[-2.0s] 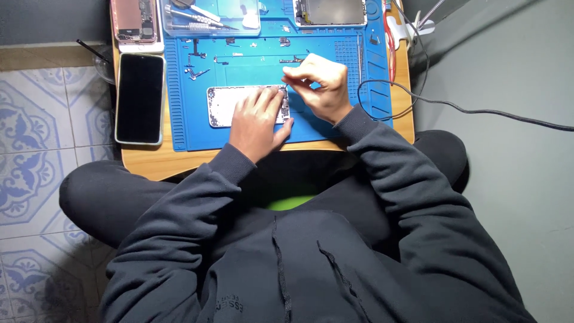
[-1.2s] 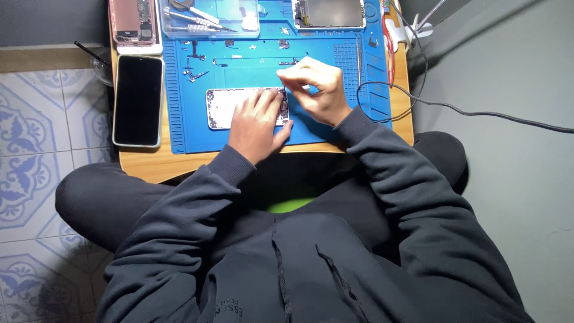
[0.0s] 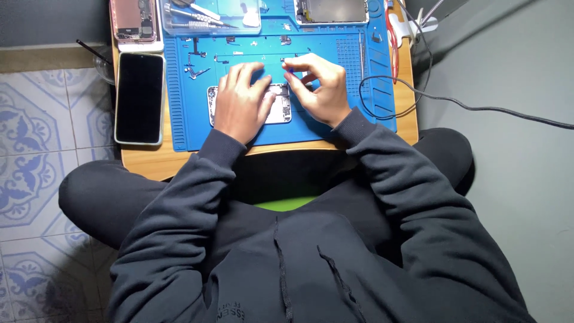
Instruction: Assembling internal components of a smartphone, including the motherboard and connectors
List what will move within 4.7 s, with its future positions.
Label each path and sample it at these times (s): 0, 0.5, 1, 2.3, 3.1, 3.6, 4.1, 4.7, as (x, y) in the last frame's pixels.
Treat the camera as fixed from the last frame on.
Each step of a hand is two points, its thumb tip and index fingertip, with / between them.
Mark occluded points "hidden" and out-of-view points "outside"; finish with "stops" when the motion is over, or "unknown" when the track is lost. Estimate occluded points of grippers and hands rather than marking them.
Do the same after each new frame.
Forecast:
blue plastic pry tool: (290, 71) (321, 67) (316, 61) (293, 106) (294, 107) (291, 100) (285, 92) (292, 86)
left hand: (273, 95)/(270, 80) (273, 92)/(266, 83) (275, 89)/(269, 80) (258, 92)/(251, 93) (258, 88)/(251, 96) (261, 87)/(254, 83) (270, 87)/(265, 82) (269, 89)/(267, 87)
right hand: (287, 76)/(284, 64) (319, 60)/(320, 47) (317, 66)/(311, 52) (288, 105)/(284, 98) (291, 108)/(284, 101) (284, 99)/(282, 92) (279, 91)/(280, 89) (289, 84)/(291, 84)

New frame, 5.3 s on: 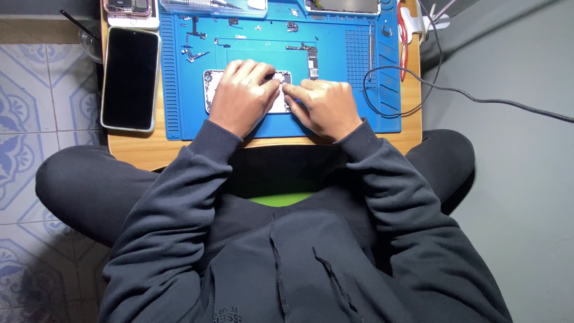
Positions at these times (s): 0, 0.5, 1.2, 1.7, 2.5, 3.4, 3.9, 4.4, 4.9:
blue plastic pry tool: (297, 100) (295, 100) (287, 14) hidden hidden outside stops
metal tweezers: (371, 48) (371, 48) (371, 48) (371, 48) (371, 48) (371, 48) (375, 38) (416, 39) (408, 37)
left hand: (277, 83)/(274, 80) (274, 88)/(274, 84) (275, 92)/(274, 87) (276, 95)/(274, 89) (278, 96)/(277, 90) (292, 107)/(277, 87) (292, 112)/(284, 88) stops
right hand: (292, 94)/(290, 87) (291, 96)/(286, 88) (278, 21)/(272, 11) outside outside (313, 1)/outside (373, 48)/(382, 53) (420, 36)/(422, 44) (415, 38)/(417, 43)

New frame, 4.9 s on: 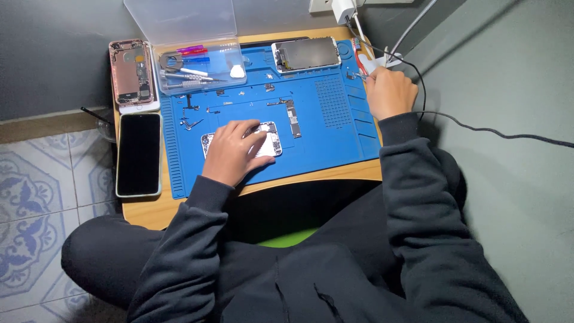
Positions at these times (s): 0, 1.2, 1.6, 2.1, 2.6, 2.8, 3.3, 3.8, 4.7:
metal tweezers: (364, 78) (278, 125) stops
left hand: (272, 155)/(265, 134) (257, 126)/(257, 121) (257, 129)/(259, 123) (253, 131)/(253, 119) (249, 130)/(250, 128) (250, 131)/(251, 129) (251, 127)/(250, 128) (252, 125)/(254, 126) (254, 122)/(254, 119)
right hand: (371, 77)/(375, 80) (282, 125)/(282, 122) (283, 125)/(282, 123) (286, 122)/(283, 123) (282, 126)/(281, 127) (281, 125)/(281, 126) (281, 125)/(281, 125) (281, 124)/(281, 124) (282, 123)/(286, 123)

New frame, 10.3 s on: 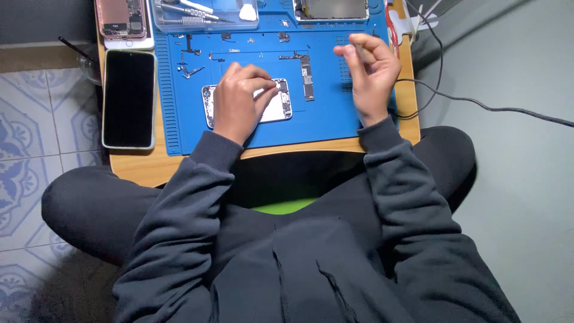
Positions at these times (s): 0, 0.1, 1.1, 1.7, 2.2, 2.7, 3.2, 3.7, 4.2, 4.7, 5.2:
metal tweezers: (361, 52) (361, 41) (350, 55) (349, 56) (318, 75) (318, 73) (318, 98) (308, 108) (309, 109) (313, 97) (313, 90)
right hand: (349, 52)/(352, 37) (348, 44)/(348, 39) (335, 53)/(336, 57) (333, 54)/(335, 57) (299, 74)/(296, 82) (299, 71)/(295, 79) (302, 91)/(303, 88) (293, 100)/(289, 99) (293, 98)/(291, 100) (297, 89)/(295, 92) (299, 87)/(298, 92)

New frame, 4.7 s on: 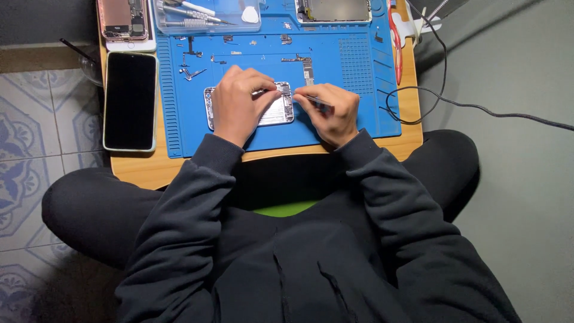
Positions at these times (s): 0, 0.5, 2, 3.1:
metal tweezers: (314, 100) (314, 93) (315, 93) (376, 58)
right hand: (298, 92)/(296, 95) (300, 90)/(299, 95) (301, 90)/(299, 95) (370, 50)/(371, 36)

